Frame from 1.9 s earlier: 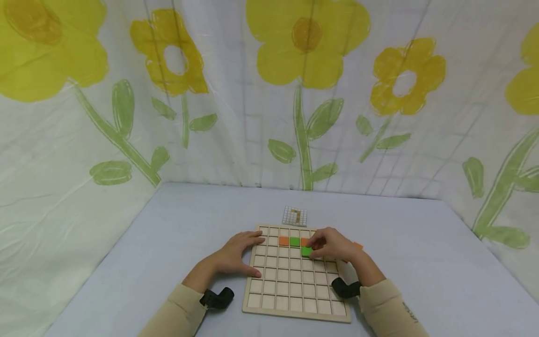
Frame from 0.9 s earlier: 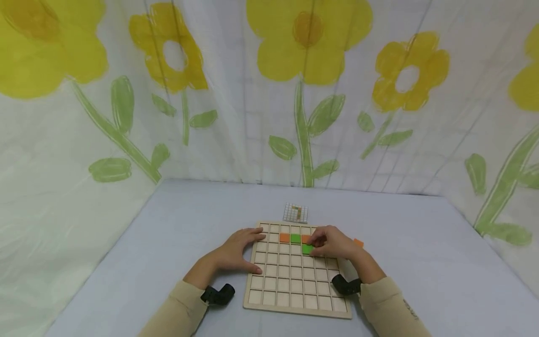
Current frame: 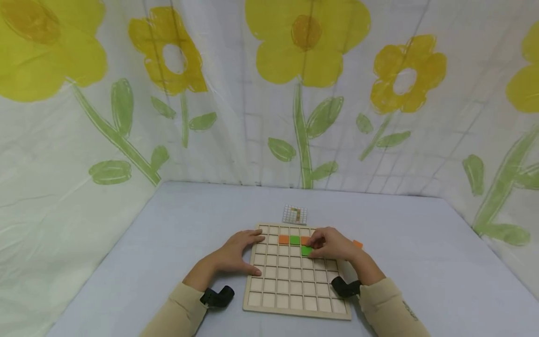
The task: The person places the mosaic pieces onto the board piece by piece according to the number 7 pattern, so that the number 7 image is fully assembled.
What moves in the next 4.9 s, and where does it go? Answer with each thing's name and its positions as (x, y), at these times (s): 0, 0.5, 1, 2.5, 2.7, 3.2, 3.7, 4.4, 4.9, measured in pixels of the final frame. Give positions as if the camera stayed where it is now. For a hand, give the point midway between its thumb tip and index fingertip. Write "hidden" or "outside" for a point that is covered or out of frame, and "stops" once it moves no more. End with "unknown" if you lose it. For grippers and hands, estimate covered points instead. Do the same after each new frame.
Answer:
orange square mosaic tile: (358, 244) (358, 244) (358, 244) (353, 243) (350, 243) (329, 245) (311, 252) (308, 260) (307, 261)
right hand: (304, 253) (324, 242) (346, 238) (352, 246) (348, 245) (327, 248) (308, 253) (306, 261) (306, 263)

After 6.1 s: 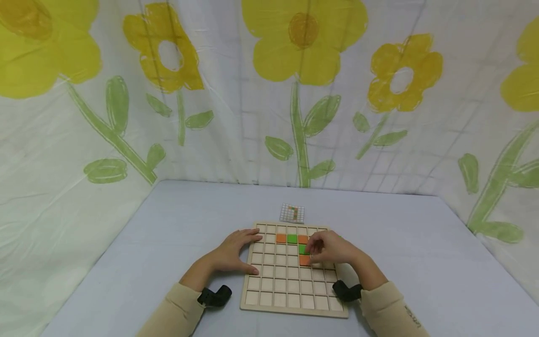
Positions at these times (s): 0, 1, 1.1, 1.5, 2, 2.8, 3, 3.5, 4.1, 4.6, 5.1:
green square mosaic tile: (338, 240) (338, 240) (338, 240) (338, 240) (338, 239) (339, 236) (338, 236) (331, 243) (316, 264) (308, 270) (305, 272)
right hand: (305, 258) (336, 234) (337, 234) (338, 241) (336, 241) (339, 239) (337, 238) (329, 244) (314, 266) (306, 272) (303, 274)

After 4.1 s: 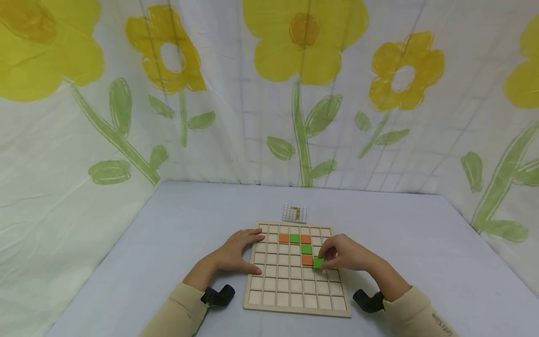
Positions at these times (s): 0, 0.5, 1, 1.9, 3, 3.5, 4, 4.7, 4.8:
green square mosaic tile: (318, 263) (310, 270) stops
right hand: (316, 265) (309, 272) (305, 273) (306, 273) (331, 254) (342, 252) (343, 254) (339, 253) (336, 253)

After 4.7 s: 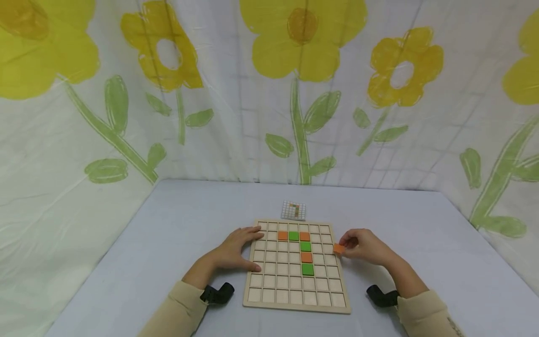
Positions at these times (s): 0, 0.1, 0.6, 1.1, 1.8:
orange square mosaic tile: (339, 248) (337, 249) (322, 260) (312, 271) (308, 281)
right hand: (338, 251) (336, 251) (319, 262) (309, 275) (306, 284)

